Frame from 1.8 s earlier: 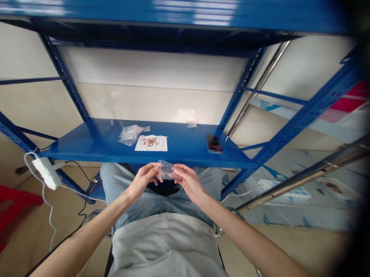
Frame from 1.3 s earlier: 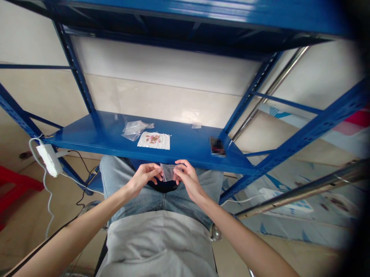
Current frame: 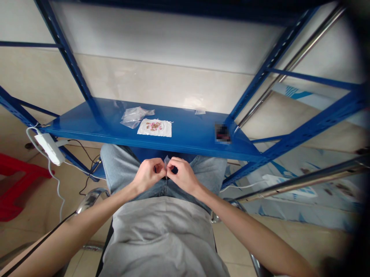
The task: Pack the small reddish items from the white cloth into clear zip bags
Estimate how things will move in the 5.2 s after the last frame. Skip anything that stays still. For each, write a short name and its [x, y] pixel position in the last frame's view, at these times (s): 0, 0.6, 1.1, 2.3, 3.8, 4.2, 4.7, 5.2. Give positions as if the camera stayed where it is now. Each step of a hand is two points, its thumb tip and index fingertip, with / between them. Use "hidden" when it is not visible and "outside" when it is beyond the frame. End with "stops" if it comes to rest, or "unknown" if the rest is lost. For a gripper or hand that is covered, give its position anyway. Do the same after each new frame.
small clear zip bag: [167, 162] [167, 163] [173, 158] [156, 133] [158, 115] [155, 115] stops
left hand: [163, 170]/[163, 172] [164, 169]/[164, 172] [164, 157]/[164, 149] [151, 139]/[152, 140] [153, 112]/[155, 114] [150, 113]/[151, 114] [149, 114]/[151, 114] [147, 108]/[150, 111]
right hand: [170, 168]/[170, 173] [174, 167]/[169, 160] [176, 158]/[177, 144] [185, 149]/[185, 143] [178, 157]/[176, 155] [178, 159]/[176, 156] [178, 158]/[176, 160] [179, 158]/[176, 160]

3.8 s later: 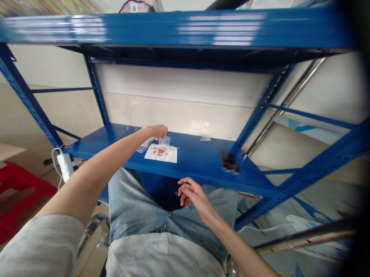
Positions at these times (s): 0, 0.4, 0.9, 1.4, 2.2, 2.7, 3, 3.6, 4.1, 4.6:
small clear zip bag: [164, 142] [161, 142] [161, 141] [160, 140] [131, 132] hidden hidden hidden hidden hidden
left hand: [160, 139]/[162, 141] [157, 140]/[158, 141] [156, 140]/[158, 141] [155, 136]/[157, 138] [138, 139]/[132, 133] [150, 147]/[151, 149] [170, 198]/[170, 201] [168, 228]/[164, 228] [169, 224]/[164, 224] [156, 191]/[160, 194]
right hand: [181, 187]/[179, 184] [181, 188]/[179, 185] [181, 188]/[179, 189] [182, 187]/[180, 189] [182, 187]/[179, 190] [179, 194]/[175, 199] [174, 214]/[170, 218] [152, 270]/[162, 271] [171, 244]/[174, 242] [168, 192]/[169, 195]

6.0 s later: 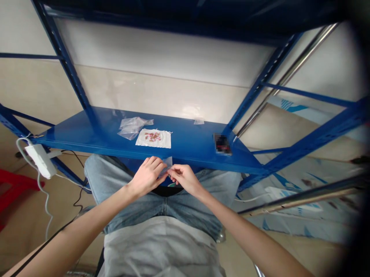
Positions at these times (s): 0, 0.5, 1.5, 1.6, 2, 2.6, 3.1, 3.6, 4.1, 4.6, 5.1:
small clear zip bag: [166, 164] [165, 172] [160, 177] [159, 177] [155, 174] [150, 170] [146, 166] stops
left hand: [168, 174]/[166, 170] [161, 171]/[156, 177] [163, 175]/[170, 168] [163, 176]/[169, 169] [163, 178]/[166, 178] [165, 192]/[170, 188] [156, 166]/[153, 167] [158, 161]/[158, 161] [159, 163]/[155, 164] [158, 163]/[156, 160] [159, 163]/[156, 160]
right hand: [167, 170]/[170, 177] [166, 173]/[171, 178] [168, 181]/[157, 176] [167, 183]/[154, 177] [162, 189]/[155, 186] [160, 197]/[156, 193] [170, 168]/[161, 165] [165, 133]/[163, 134] [160, 136]/[158, 138] [161, 136]/[161, 138] [148, 156]/[146, 158]

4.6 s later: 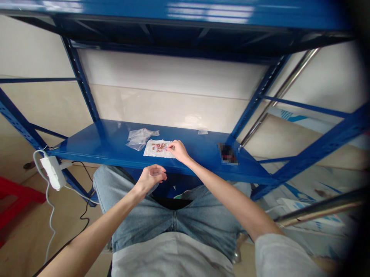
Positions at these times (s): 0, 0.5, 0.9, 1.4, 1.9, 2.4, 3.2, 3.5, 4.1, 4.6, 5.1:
right hand: [168, 147]/[167, 149] [158, 168]/[157, 170] [160, 148]/[158, 149] [167, 146]/[166, 147] [164, 150]/[166, 150] [155, 157]/[156, 158] [157, 150]/[157, 153] [168, 143]/[166, 145] [167, 149]/[166, 152] [158, 167]/[158, 168] [162, 147]/[161, 148]

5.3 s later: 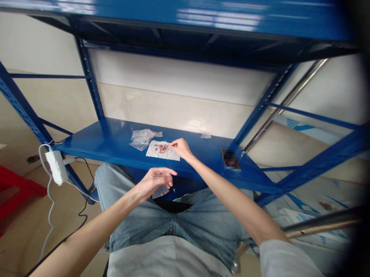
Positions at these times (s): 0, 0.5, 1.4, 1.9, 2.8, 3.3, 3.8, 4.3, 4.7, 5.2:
small clear zip bag: [161, 187] [159, 189] [160, 188] [168, 200] [177, 191] [177, 196] [177, 199] [185, 192] [184, 194] [184, 203]
left hand: [173, 178]/[176, 175] [175, 181]/[177, 179] [175, 184]/[174, 183] [182, 195]/[183, 187] [175, 178]/[174, 183] [175, 179]/[173, 183] [180, 186]/[177, 189] [179, 183]/[176, 189] [179, 186]/[170, 195] [176, 190]/[170, 197]
right hand: [169, 147]/[168, 148] [160, 151]/[160, 152] [162, 176]/[163, 178] [177, 183]/[178, 190] [185, 181]/[184, 173] [183, 184]/[182, 194] [179, 188]/[182, 197] [187, 181]/[188, 190] [187, 184]/[186, 193] [179, 188]/[183, 200]

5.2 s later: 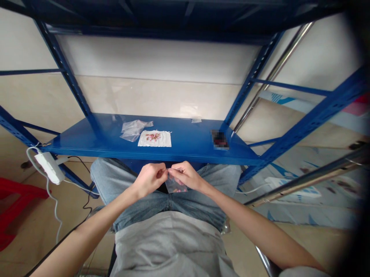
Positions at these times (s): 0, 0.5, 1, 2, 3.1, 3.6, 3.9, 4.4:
small clear zip bag: [176, 182] [175, 175] [181, 191] [188, 143] stops
small clear zip bag: hidden hidden hidden hidden [142, 137] [165, 167] [164, 172] [159, 172]
left hand: [167, 172]/[162, 179] [167, 168]/[164, 175] [174, 179]/[161, 190] [159, 183]/[165, 183] [146, 154]/[151, 146] [163, 166]/[171, 153] [165, 170]/[168, 168] [163, 170]/[166, 169]
right hand: [169, 169]/[174, 180] [176, 168]/[178, 176] [183, 171]/[185, 180] [145, 135]/[139, 135] [143, 133]/[133, 128] [168, 172]/[161, 168] [171, 173]/[162, 170] [171, 175]/[159, 173]

